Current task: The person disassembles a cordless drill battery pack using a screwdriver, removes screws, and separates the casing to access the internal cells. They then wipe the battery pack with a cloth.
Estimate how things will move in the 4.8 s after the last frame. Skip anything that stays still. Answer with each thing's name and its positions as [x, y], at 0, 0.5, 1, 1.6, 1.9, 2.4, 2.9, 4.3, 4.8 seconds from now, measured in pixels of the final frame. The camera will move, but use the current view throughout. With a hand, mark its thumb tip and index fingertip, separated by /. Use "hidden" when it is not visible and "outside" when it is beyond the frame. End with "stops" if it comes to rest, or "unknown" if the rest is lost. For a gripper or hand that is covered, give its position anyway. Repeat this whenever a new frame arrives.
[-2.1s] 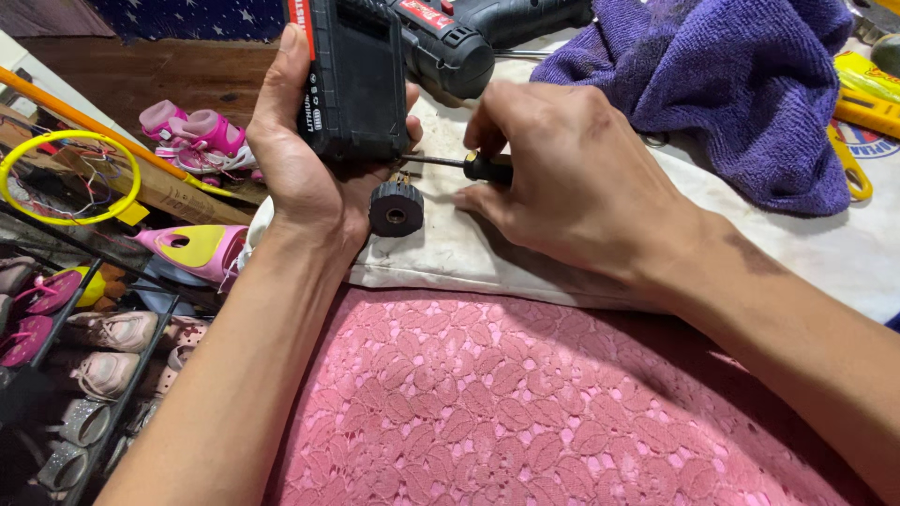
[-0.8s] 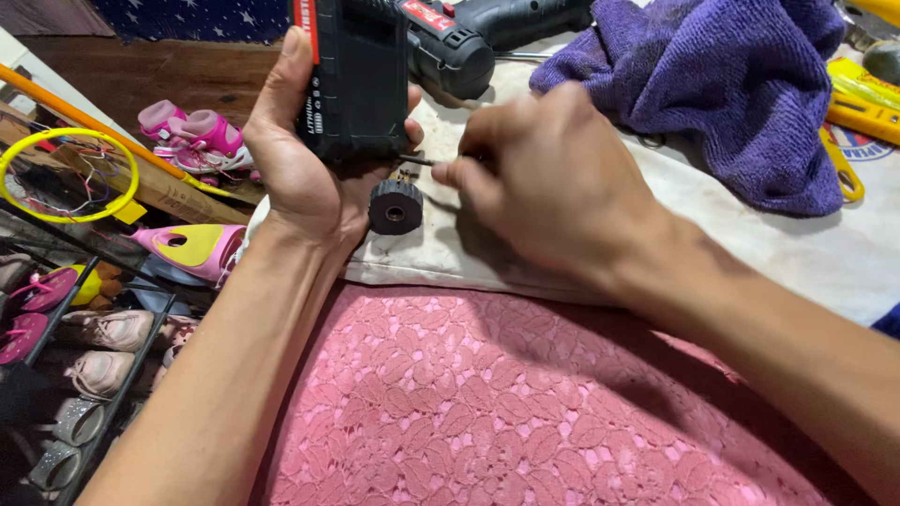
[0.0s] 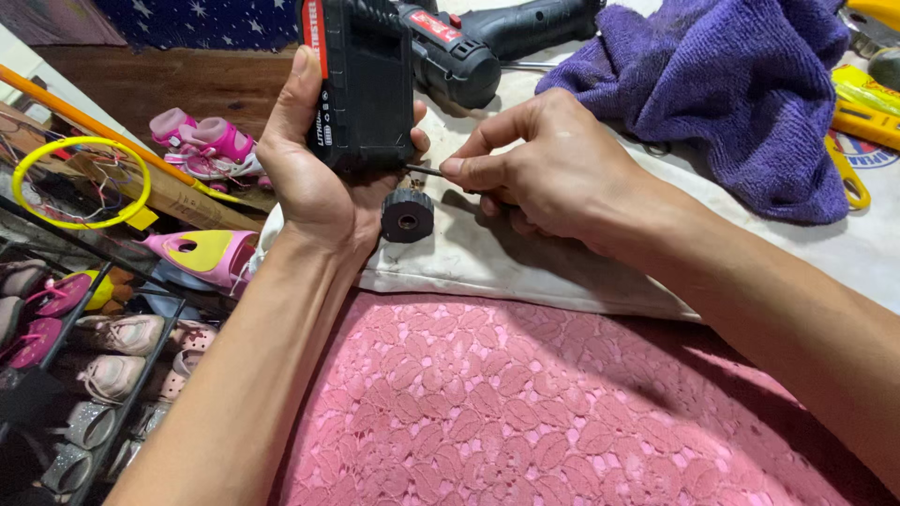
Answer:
black and red drill battery pack: [363, 84] [394, 71] [529, 52] [649, 113] [689, 103] [700, 100] [700, 114] stops
black and yellow screwdriver: [436, 171] [450, 171] [553, 149] [615, 179] stops
purple cloth: [717, 91] [717, 91] [717, 91] [743, 11] [724, 20] [797, 24] [780, 41] outside outside
small yellow paintbrush: [848, 177] [848, 177] [848, 177] [848, 177] hidden hidden hidden outside outside
left hand: [291, 50]/[371, 61] [338, 22]/[402, 39] [526, 97]/[476, 2] [603, 167]/[562, 64] [621, 140]/[592, 63] [674, 109]/[663, 72] [685, 134]/[700, 117] [734, 140]/[741, 117] [729, 140]/[732, 130]
right hand: [446, 165]/[452, 181] [477, 168]/[479, 173] [559, 163]/[560, 113] [635, 133]/[635, 73] [689, 123]/outside outside [896, 42]/outside outside outside

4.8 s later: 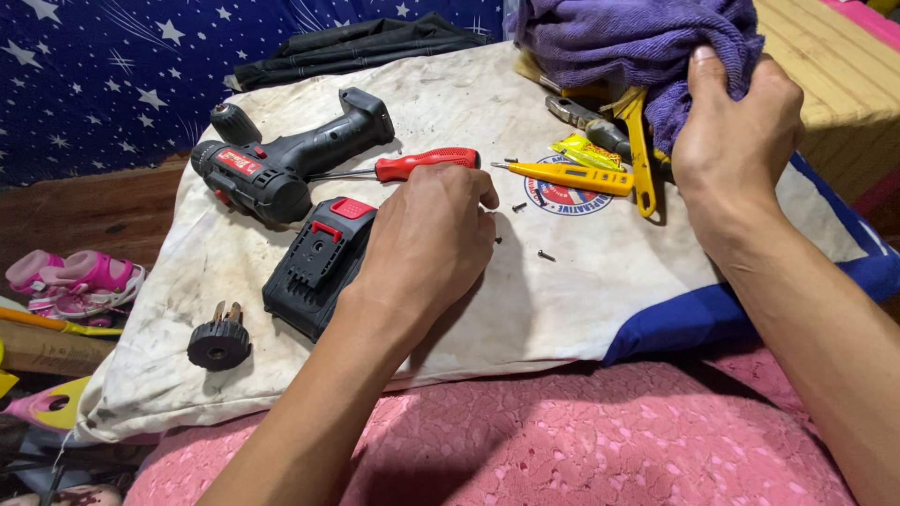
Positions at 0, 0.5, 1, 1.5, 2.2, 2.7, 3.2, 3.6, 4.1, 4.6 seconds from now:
purple cloth: [640, 42] [611, 57] [478, 107] [441, 118] [408, 105] [405, 111] [414, 112] [416, 115] stops
small yellow paintbrush: [638, 148] [636, 165] [592, 181] [550, 196] [556, 139] [558, 132] [548, 170] stops
yellow voltage tester pen: [571, 176] [571, 176] [571, 176] [553, 163] [569, 147] [581, 141] [571, 215] stops
small shiny yellow packet: [586, 152] [586, 152] [586, 152] hidden hidden hidden [592, 149] [655, 101] [575, 171] [575, 171]
yellow and gray handled pliers: [602, 131] [602, 131] [602, 131] [602, 131] [602, 131] [602, 131] [602, 131] [602, 131] [618, 132] [681, 80]
left hand: [477, 216]/[485, 205] [531, 189]/[531, 171] [472, 99]/[481, 107] [388, 126]/[379, 113] [349, 124]/[330, 114] [349, 137]/[336, 116] [357, 135]/[352, 106] [363, 140]/[360, 107] [364, 139]/[360, 111] [366, 143]/[359, 116]
right hand: [700, 47]/[708, 67] [657, 67]/[676, 61] [500, 195]/[490, 123] [568, 116]/[557, 124] [564, 163]/[588, 153] [583, 151]/[599, 145] [592, 169]/[613, 140] [650, 107]/[664, 114] [622, 157]/[654, 137] [676, 107]/[703, 103]

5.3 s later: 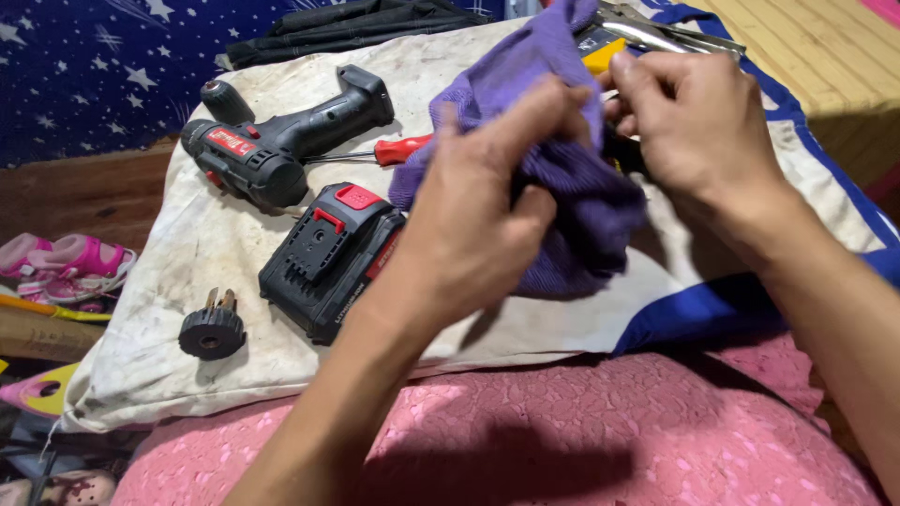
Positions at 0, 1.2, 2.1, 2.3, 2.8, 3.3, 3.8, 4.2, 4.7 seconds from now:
purple cloth: [548, 162] [574, 151] [589, 158] [579, 151] [437, 78] [501, 105] [480, 122] [508, 131] [466, 62]
yellow voltage tester pen: [586, 202] [586, 202] [586, 202] [586, 202] [586, 202] [586, 202] [579, 167] [598, 170] [619, 173]
left hand: [521, 195]/[569, 128] [494, 231]/[536, 149] [517, 162]/[497, 147] [490, 93]/[479, 83] outside [474, 32]/outside [371, 82]/[381, 29] [442, 173]/[458, 105] [423, 83]/[385, 61]
right hand: [612, 61]/[608, 89] outside [647, 27]/[618, 29] [688, 42]/[665, 50] [695, 69]/[684, 52] [615, 128]/[624, 97] [570, 180]/[584, 142] [587, 161]/[607, 131] [638, 120]/[647, 103]

